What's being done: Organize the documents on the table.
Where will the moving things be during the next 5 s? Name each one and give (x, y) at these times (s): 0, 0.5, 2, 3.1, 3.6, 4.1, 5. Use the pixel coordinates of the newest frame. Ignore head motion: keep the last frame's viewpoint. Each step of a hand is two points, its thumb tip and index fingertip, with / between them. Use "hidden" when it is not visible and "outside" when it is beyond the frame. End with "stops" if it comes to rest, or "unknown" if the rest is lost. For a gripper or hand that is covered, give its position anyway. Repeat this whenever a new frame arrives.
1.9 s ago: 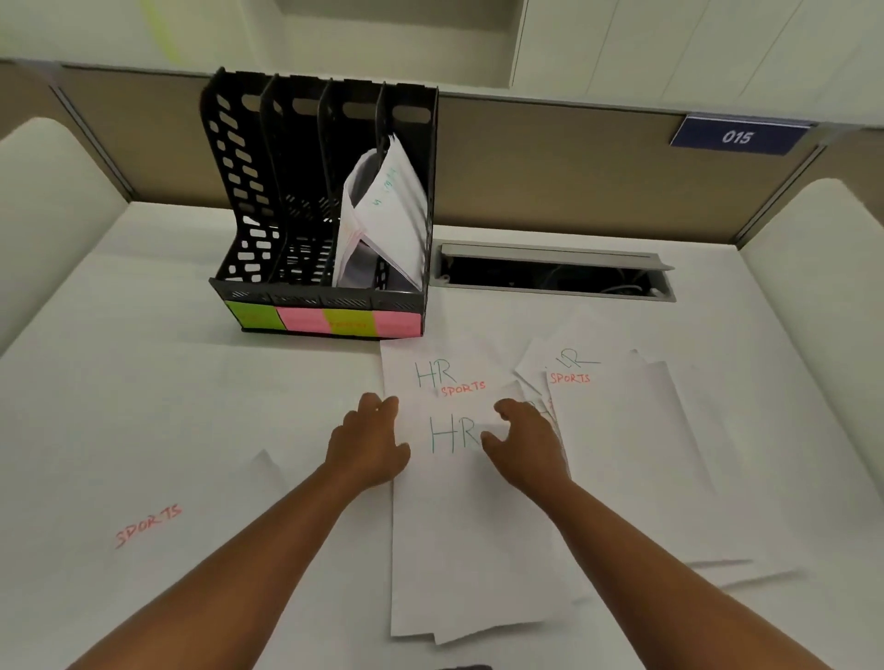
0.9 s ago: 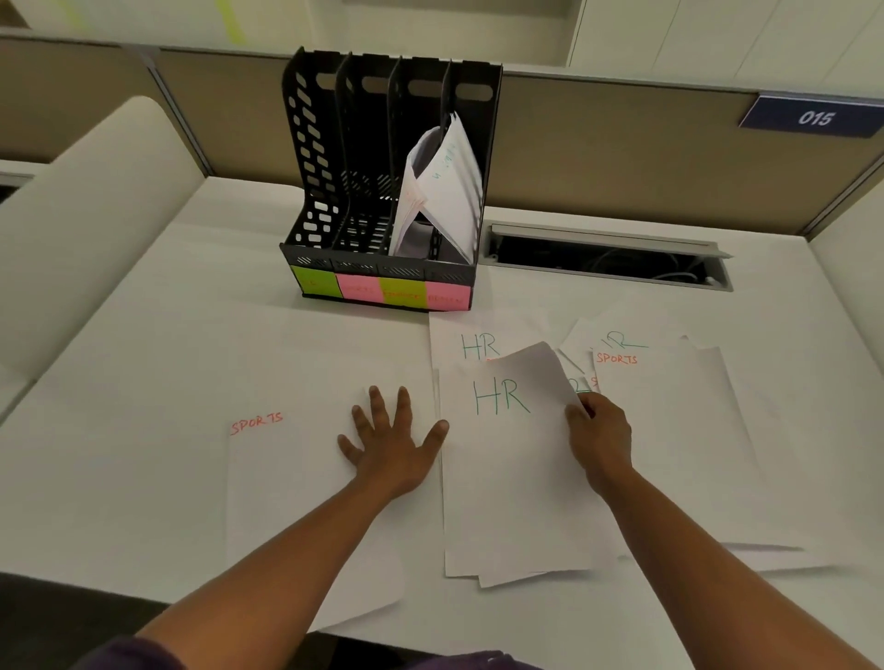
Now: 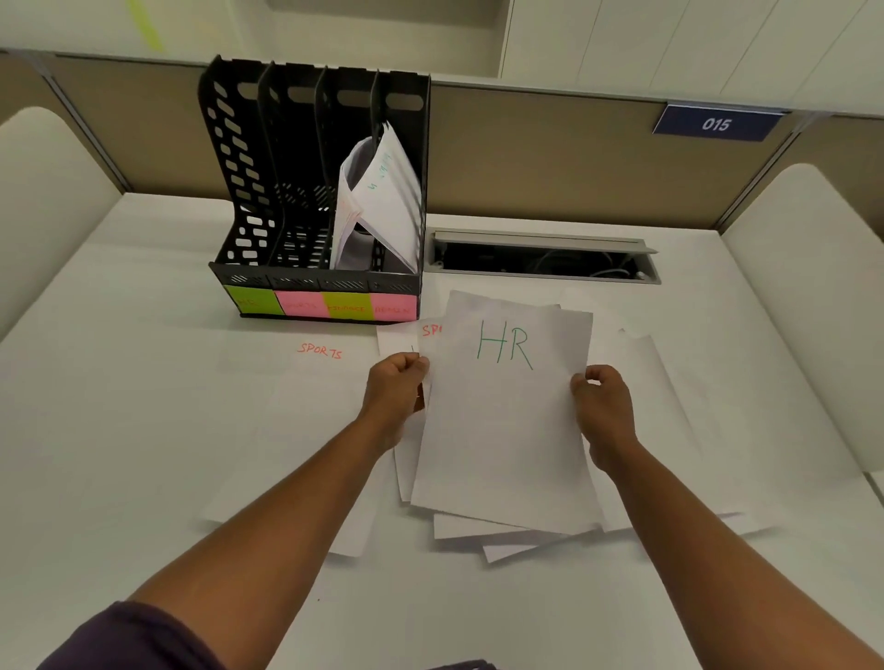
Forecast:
white papers marked SPORTS in red: (301, 435) (389, 444) (424, 468) (431, 415) (453, 437) (458, 434) (467, 413)
white papers marked HR in green: (507, 414) (511, 450) (549, 530) (549, 530) (549, 530) (549, 530) (515, 541)
left hand: (422, 360)/(430, 364) (361, 371)/(353, 358) (308, 413)/(283, 395) (405, 373)/(393, 366) (416, 415)/(414, 401) (417, 412)/(417, 398) (418, 382)/(424, 374)
right hand: (582, 376)/(577, 377) (569, 393)/(560, 395) (502, 435)/(489, 427) (494, 369)/(513, 375) (584, 438)/(588, 418) (601, 424)/(594, 426) (481, 389)/(507, 359)

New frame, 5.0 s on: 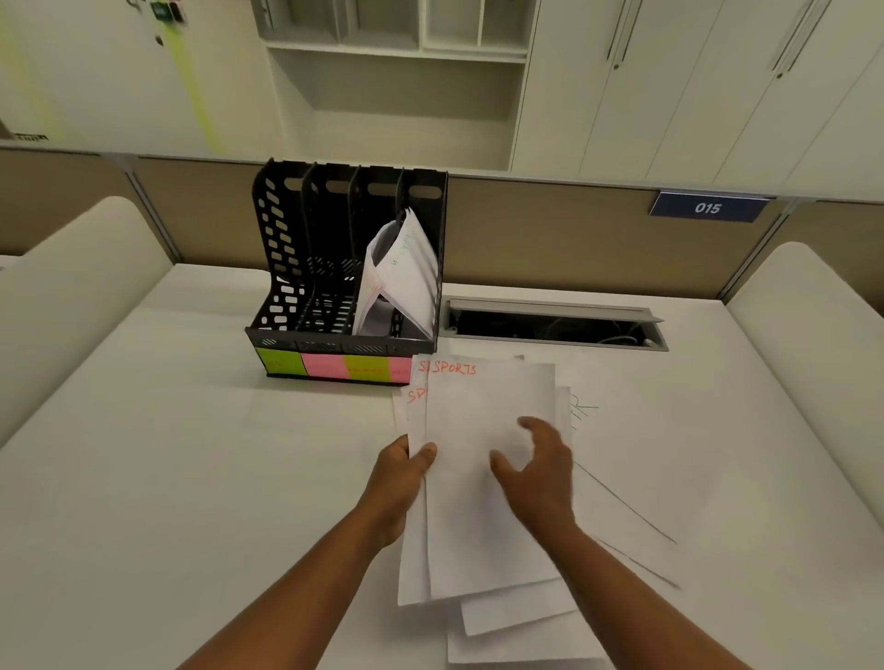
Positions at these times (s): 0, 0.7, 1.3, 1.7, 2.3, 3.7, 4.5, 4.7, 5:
white papers marked SPORTS in red: (477, 477) (455, 481) (457, 503) (460, 507) (452, 523) (462, 408) (470, 430) (467, 431) (478, 415)
white papers marked HR in green: (525, 615) (587, 480) (603, 485) (569, 572) stops
left hand: (430, 444)/(436, 437) (382, 442)/(392, 439) (375, 451)/(375, 445) (398, 463)/(386, 443) (415, 458)/(409, 452) (413, 378)/(414, 370) (405, 344)/(418, 366) (395, 341)/(400, 382) (432, 390)/(423, 373)
right hand: (492, 453)/(517, 424) (626, 436)/(609, 452) (630, 469)/(655, 446) (521, 500)/(550, 456) (493, 503)/(494, 485) (512, 430)/(505, 427) (520, 469)/(530, 478) (515, 467)/(527, 481) (522, 438)/(522, 454)

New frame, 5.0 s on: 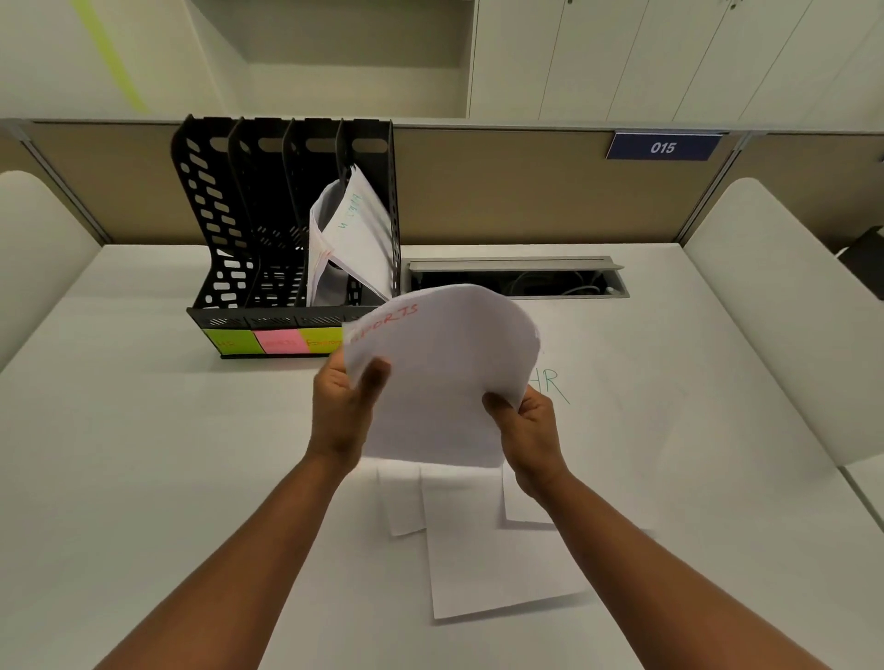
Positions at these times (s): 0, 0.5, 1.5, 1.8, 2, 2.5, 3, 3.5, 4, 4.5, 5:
white papers marked SPORTS in red: (439, 377) (494, 382) (517, 437) (517, 435) (518, 437) (431, 371) (447, 419) (444, 354) (455, 378) (448, 375) (286, 353)
left hand: (385, 355)/(378, 339) (408, 396)/(408, 403) (442, 429)/(436, 436) (445, 415)/(435, 425) (422, 364)/(418, 374) (374, 272)/(378, 265) (375, 349)/(371, 362) (408, 347)/(401, 324) (416, 373)/(413, 365) (414, 381)/(412, 372) (237, 316)/(245, 307)
right hand: (487, 396)/(488, 411) (543, 400)/(535, 395) (564, 452)/(558, 450) (564, 450)/(557, 445) (568, 451)/(560, 453) (537, 416)/(527, 414) (513, 387)/(489, 406) (500, 373)/(490, 363) (505, 404)/(498, 404) (497, 399)/(497, 402) (429, 345)/(427, 320)

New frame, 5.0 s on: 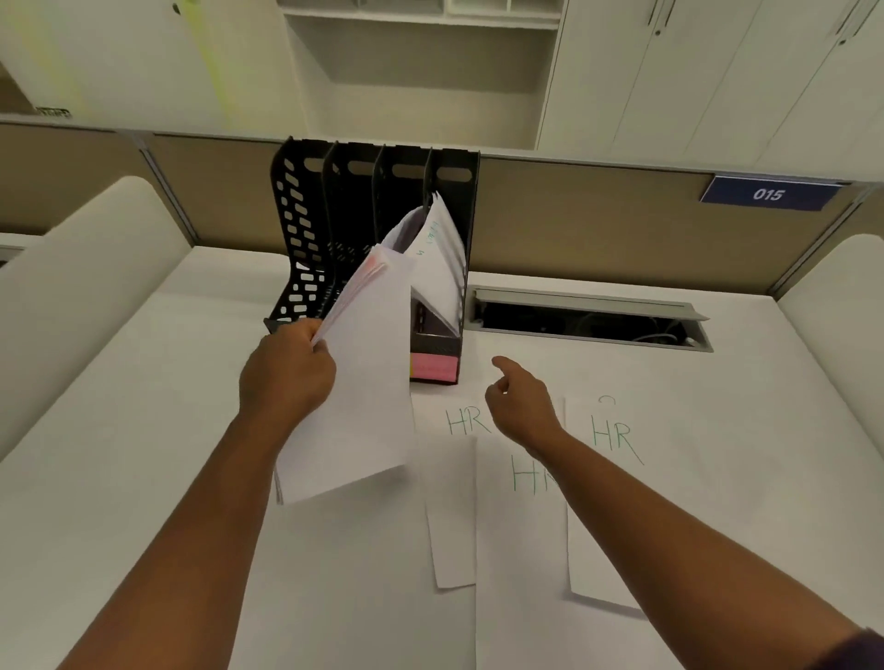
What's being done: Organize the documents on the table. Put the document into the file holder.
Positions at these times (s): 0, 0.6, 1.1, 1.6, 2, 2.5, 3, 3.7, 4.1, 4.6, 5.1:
white papers marked SPORTS in red: (356, 380) (287, 239) (268, 225) (337, 212) (349, 244) (364, 276) stops
white papers marked HR in green: (539, 539) (539, 539) (539, 539) (539, 539) (539, 539) (539, 539) (539, 539) (546, 526) (503, 513) (495, 517) (485, 495)
left hand: (316, 339)/(323, 330) (227, 233)/(219, 224) (214, 220)/(215, 206) (302, 221)/(307, 214) (343, 269)/(329, 252) (435, 389)/(414, 354) (501, 503)/(467, 464) (484, 472)/(491, 474) (458, 473)/(450, 457) (454, 484)/(447, 473) (461, 458)/(465, 445)
right hand: (496, 384)/(495, 356) (454, 340)/(447, 345) (455, 340)/(449, 345) (455, 339)/(448, 341) (456, 341)/(448, 344) (501, 407)/(502, 377) (568, 529)/(589, 470) (525, 533)/(524, 518) (545, 508)/(543, 487) (633, 513)/(637, 498) (606, 515)/(615, 526)

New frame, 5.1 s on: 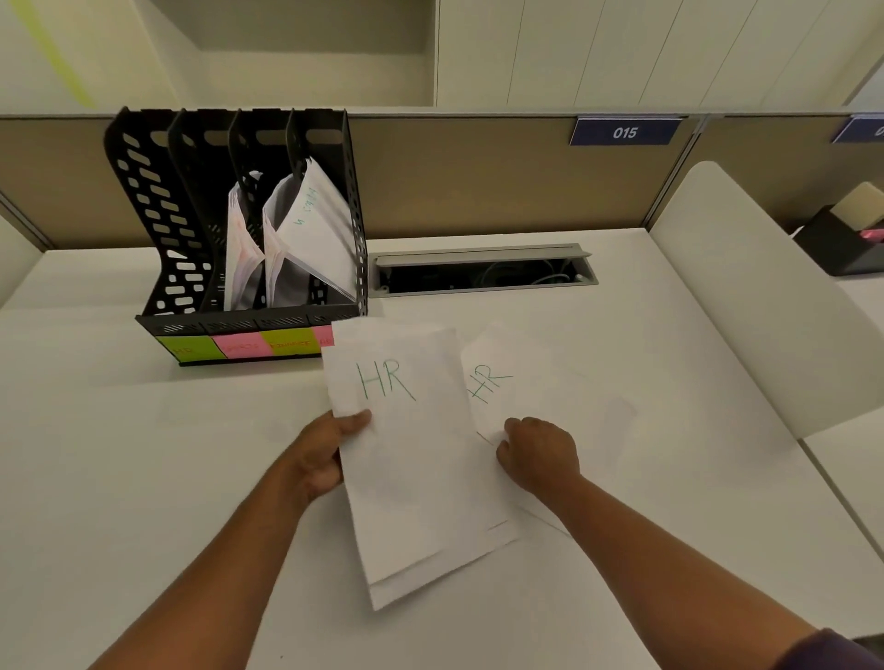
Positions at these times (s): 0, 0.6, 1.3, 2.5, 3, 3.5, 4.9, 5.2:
white papers marked HR in green: (417, 453) (407, 439) (453, 473) (420, 368) (419, 373) (419, 367) (388, 342) (335, 343)
left hand: (372, 419)/(377, 406) (367, 411)/(376, 401) (393, 457)/(365, 449) (360, 294)/(344, 304) (276, 302)/(343, 296) (300, 322)/(364, 323) (314, 362)/(284, 332) (251, 356)/(238, 344)
right hand: (514, 443)/(522, 450) (470, 454)/(472, 464) (480, 434)/(513, 412) (459, 377)/(457, 362) (469, 383)/(468, 390) (466, 377)/(462, 391) (416, 361)/(407, 362) (357, 347)/(346, 341)

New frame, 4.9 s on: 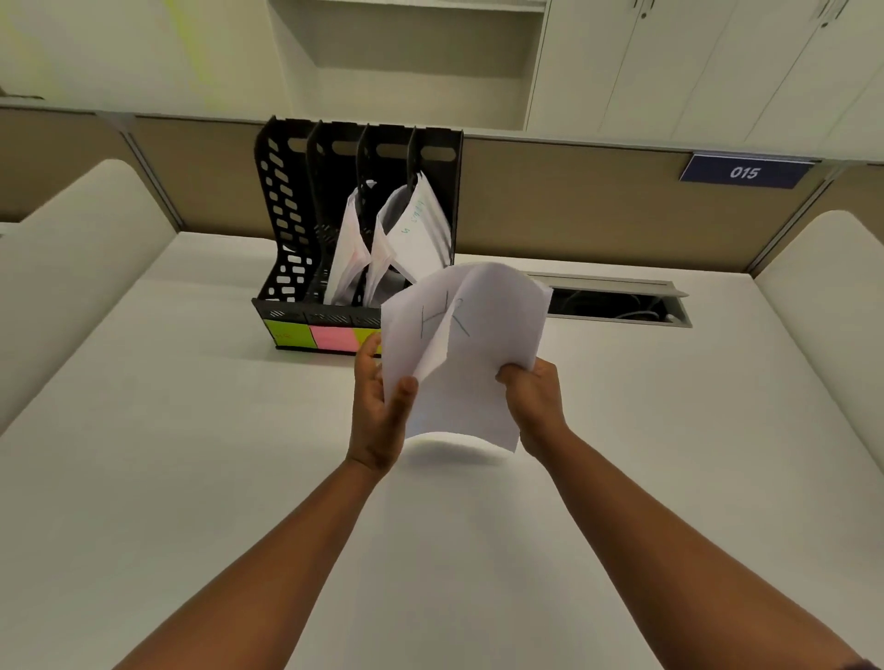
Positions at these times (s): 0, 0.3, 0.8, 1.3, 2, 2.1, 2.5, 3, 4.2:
white papers marked HR in green: (463, 355) (397, 343) (274, 275) (247, 213) (285, 179) (299, 172) (331, 172) (266, 165) (301, 236)
left hand: (419, 366)/(386, 333) (353, 350)/(343, 337) (210, 292)/(208, 279) (187, 205)/(185, 177) (255, 204)/(247, 188) (272, 206)/(268, 186) (290, 223)/(279, 200) (238, 206)/(246, 215) (315, 281)/(275, 245)
right hand: (503, 379)/(493, 378) (446, 356)/(435, 349) (430, 323)/(425, 316) (431, 319)/(425, 319) (431, 318)/(425, 307) (432, 318)/(426, 306) (432, 318)/(424, 309) (431, 317)/(425, 307) (431, 319)/(422, 316)

